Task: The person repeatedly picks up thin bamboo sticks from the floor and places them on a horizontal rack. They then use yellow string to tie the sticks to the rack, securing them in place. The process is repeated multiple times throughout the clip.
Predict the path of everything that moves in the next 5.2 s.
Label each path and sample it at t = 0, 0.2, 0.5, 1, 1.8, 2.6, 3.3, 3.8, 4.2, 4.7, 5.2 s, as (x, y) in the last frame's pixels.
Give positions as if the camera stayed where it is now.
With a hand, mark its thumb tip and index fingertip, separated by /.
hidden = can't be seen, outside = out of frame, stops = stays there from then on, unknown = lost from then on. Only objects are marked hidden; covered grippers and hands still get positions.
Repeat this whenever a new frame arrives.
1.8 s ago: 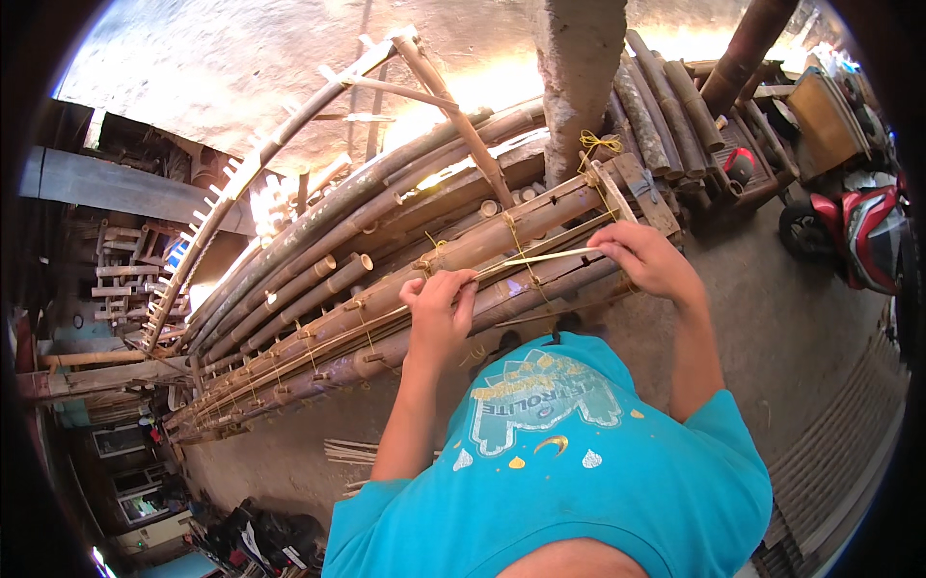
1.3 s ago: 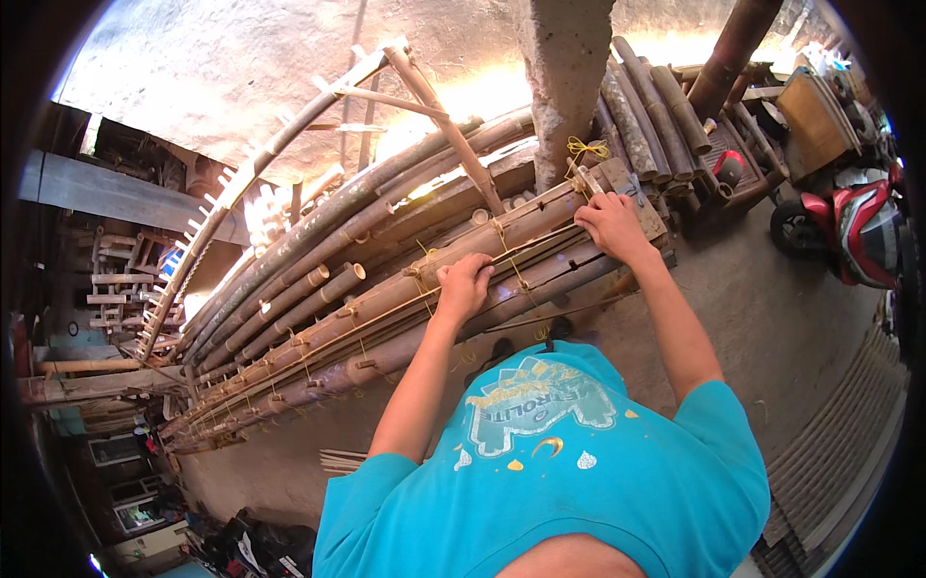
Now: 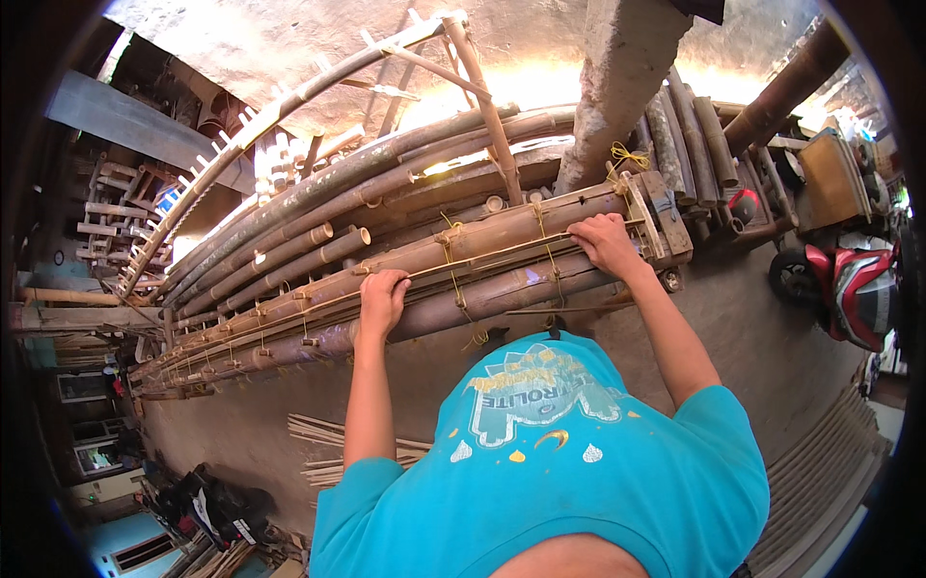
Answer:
pale bamboo strip: (354, 295) (356, 298) (353, 298) (342, 303) (279, 332) (306, 340) hidden hidden hidden hidden hidden
dark bamboo strip: hidden hidden hidden hidden hidden (330, 307) (333, 414) (417, 407) (421, 416) stops
light bamboo strip: hidden hidden hidden hidden hidden hidden hidden hidden hidden (471, 448) (463, 468)
light bamboo strip: hidden hidden hidden hidden hidden hidden hidden hidden hidden (467, 431) (460, 462)
left hand: (406, 282)/(403, 272) (409, 283)/(407, 279) (409, 282)/(408, 277) (420, 278)/(418, 274) (435, 264)/(430, 260) (455, 385)/(445, 381) (516, 435)/(515, 434) (567, 463)/(565, 463) (552, 446)/(551, 447) (522, 455)/(520, 458) (515, 469)/(518, 464)
right hand: (577, 240)/(574, 234) (581, 243)/(576, 237) (579, 242)/(575, 235) (587, 239)/(585, 228) (558, 228)/(572, 219) (454, 244)/(453, 260) (427, 399)/(428, 400) (478, 384)/(484, 384) (502, 413)/(493, 409) (509, 418)/(505, 414) (496, 455)/(500, 453)

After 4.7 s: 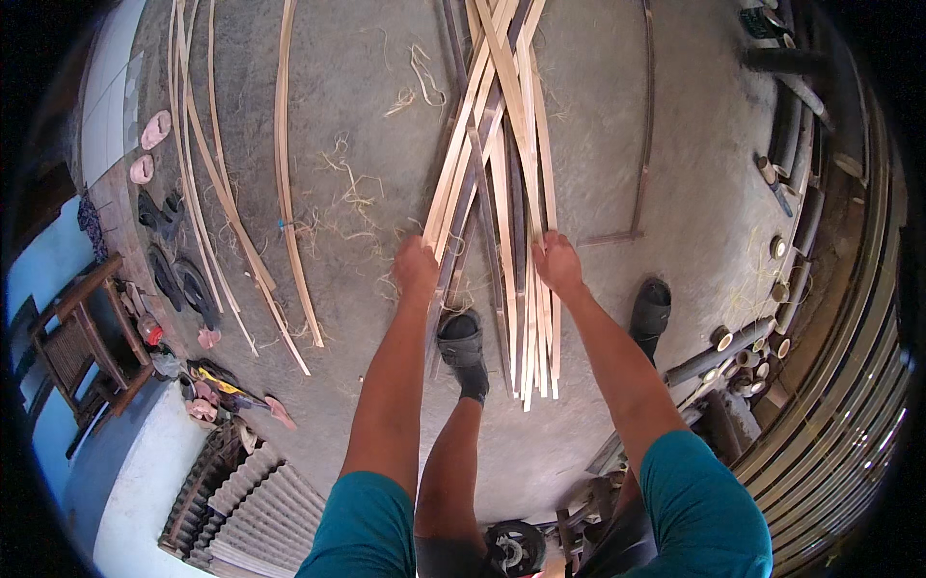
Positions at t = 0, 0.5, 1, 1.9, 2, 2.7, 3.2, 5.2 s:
light bamboo strip: (466, 123) (466, 124) (314, 64) (294, 205) (298, 202) (282, 166) (169, 228) hidden
light bamboo strip: (521, 130) (494, 123) (268, 105) (282, 206) (285, 203) (278, 165) (140, 241) hidden
thin dark bamboo strip: (476, 152) (476, 152) (476, 152) (478, 144) (475, 141) (448, 127) outside hidden
left hand: (429, 246)/(419, 237) (441, 295)/(450, 296) (334, 334)/(340, 312) (358, 407)/(365, 409) (360, 407)/(367, 409) (355, 419)/(352, 415) (415, 468)/(410, 455) unknown
right hand: (536, 247)/(548, 238) (507, 257)/(507, 266) (289, 250)/(315, 183) (489, 266)/(501, 260) (496, 265)/(502, 263) (486, 292)/(486, 290) (826, 374)/(818, 331) unknown

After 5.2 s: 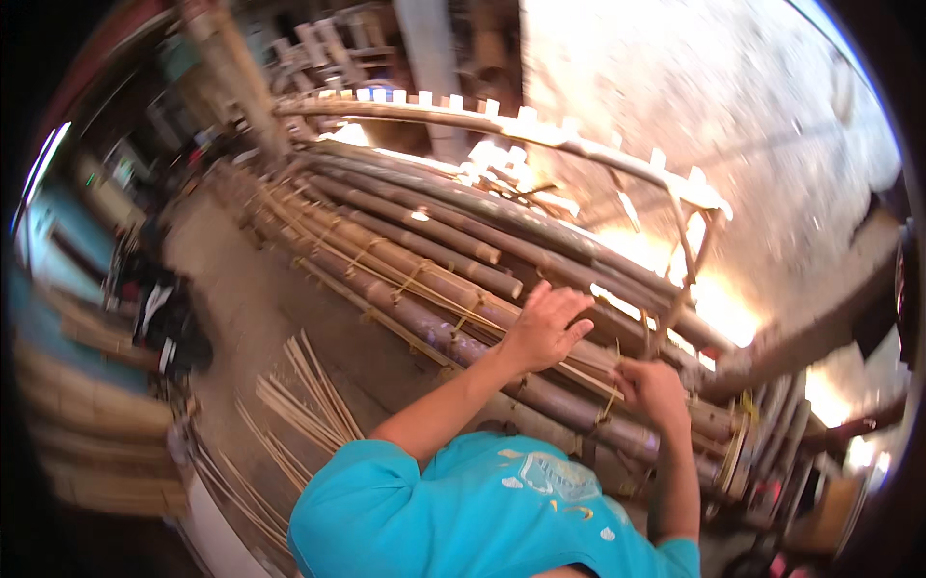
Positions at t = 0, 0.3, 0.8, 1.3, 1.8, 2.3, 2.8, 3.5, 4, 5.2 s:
thin dark bamboo strip: (485, 325) (585, 352) (605, 374) (631, 394) (605, 378) (602, 374) (602, 380) (620, 389) (605, 383) hidden
yellow string bundle: hidden hidden hidden hidden (639, 487) hidden hidden hidden hidden (620, 508)
left hand: (585, 331)/(582, 303) (587, 359)/(576, 357) (608, 381)/(592, 378) (613, 393)/(602, 389) (640, 398)/(639, 390) (630, 398)/(629, 390) (633, 403)/(629, 399) (645, 405)/(655, 404) (653, 412)/(654, 406) (696, 342)/(690, 346)
right hand: (609, 371)/(622, 373) (670, 415)/(681, 430) (714, 420)/(744, 424) (711, 429)/(722, 424) (705, 464)/(685, 467) (634, 461)/(620, 460) (637, 457)/(626, 455) (628, 455)/(617, 454) (646, 459)/(635, 454) (625, 475)/(616, 484)

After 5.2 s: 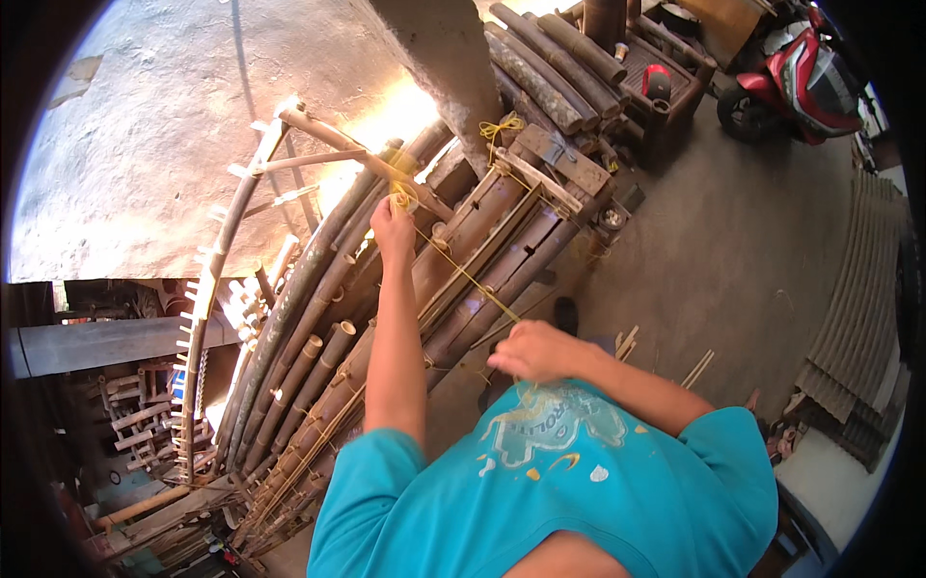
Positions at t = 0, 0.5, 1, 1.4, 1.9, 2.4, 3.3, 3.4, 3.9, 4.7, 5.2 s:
yellow string bundle: (401, 191) (417, 194) (435, 228) (435, 228) (435, 228) (435, 228) (435, 228) (435, 228) (435, 228) hidden hidden
yellow string bundle: (527, 390) hidden hidden hidden hidden hidden (495, 348) (495, 348) (495, 348) hidden hidden
yellow string bundle: (501, 127) (501, 127) (501, 127) (510, 122) (570, 283) hidden hidden hidden hidden hidden hidden
yellow string bundle: hidden hidden hidden (453, 282) (460, 252) (490, 156) stops
yellow string bundle: hidden hidden hidden hidden hidden hidden (317, 314) (399, 413) hidden hidden hidden
yellow string bundle: hidden hidden hidden hidden hidden hidden (363, 400) (363, 381) (366, 283) hidden hidden
left hand: (398, 201)/(406, 205) (408, 205)/(408, 209) (534, 207)/(522, 202) (526, 204)/(524, 200) (515, 181)/(524, 188) (417, 192)/(409, 189) (403, 331)/(408, 327) (398, 335)/(403, 331) (371, 275)/(374, 276) (360, 379)/(365, 373) (350, 405)/(334, 383)
right hand: (496, 363)/(514, 363) (506, 361)/(522, 358) (611, 215)/(607, 213) (476, 172)/(493, 156) (570, 257)/(582, 267) (556, 280)/(561, 276) (339, 313)/(351, 326) (368, 378)/(397, 380) (429, 412)/(445, 398) (327, 362)/(350, 355) (387, 404)/(380, 405)

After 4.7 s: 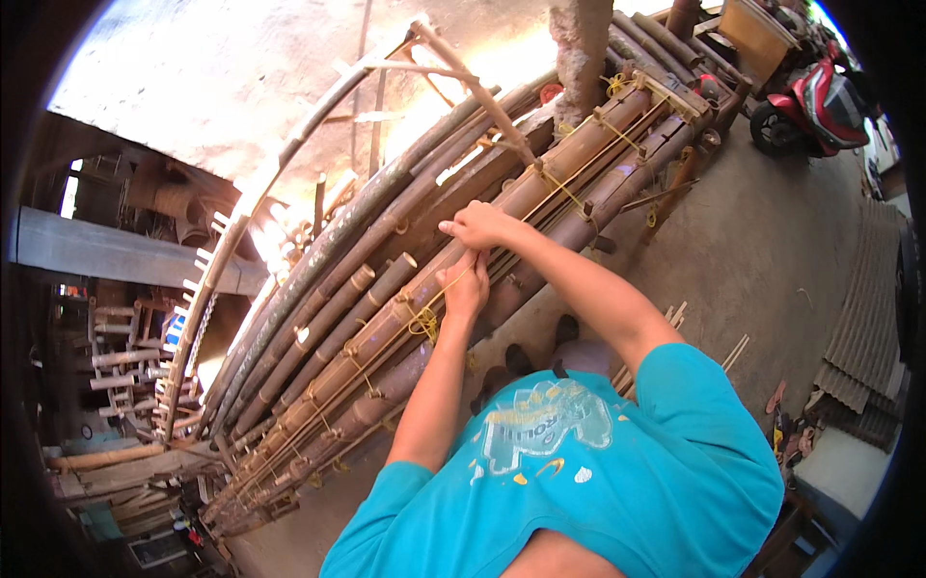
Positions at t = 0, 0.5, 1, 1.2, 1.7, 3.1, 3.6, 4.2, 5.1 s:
yellow string bundle: hidden (529, 217) (518, 243) (518, 244) (518, 268) hidden hidden hidden hidden
yellow string bundle: (424, 322) (424, 322) (424, 322) (424, 322) hidden (433, 215) hidden hidden hidden
left hand: (483, 252)/(485, 249) (497, 249)/(473, 229) (484, 259)/(479, 253) (485, 254)/(486, 248) (493, 253)/(495, 241) (431, 220)/(400, 200) (563, 169)/(553, 168) (561, 157)/(550, 160) (476, 267)/(471, 275)
right hand: (444, 227)/(465, 232) (566, 229)/(548, 239) (524, 253)/(524, 261) (511, 257)/(515, 266) (513, 252)/(512, 251) (519, 235)/(523, 234) (510, 272)/(511, 268) (510, 277)/(511, 273) (455, 224)/(478, 226)

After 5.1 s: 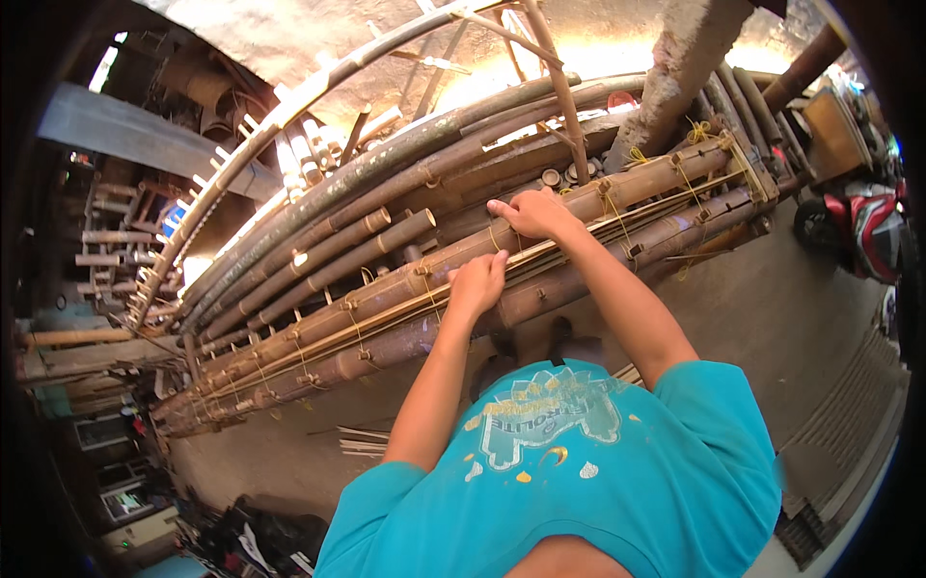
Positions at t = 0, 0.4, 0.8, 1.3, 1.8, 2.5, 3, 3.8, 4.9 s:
yellow string bundle: hidden (547, 240) (593, 217) (523, 276) (557, 286) (429, 285) (447, 233) hidden hidden
yellow string bundle: hidden (504, 206) (505, 196) (466, 224) hidden hidden (509, 361) hidden hidden
left hand: (504, 260)/(495, 265) (513, 228)/(519, 237) (500, 194)/(493, 196) (502, 284)/(501, 275) (503, 272)/(503, 260) (520, 256)/(519, 251) (510, 207)/(516, 213) (433, 291)/(426, 282) (363, 251)/(363, 241)
right hand: (497, 210)/(518, 218) (540, 196)/(540, 226) (573, 225)/(561, 231) (539, 272)/(533, 264) (531, 299)/(538, 299) (483, 217)/(520, 207) (506, 340)/(519, 351) (364, 302)/(359, 315) (477, 352)/(455, 345)

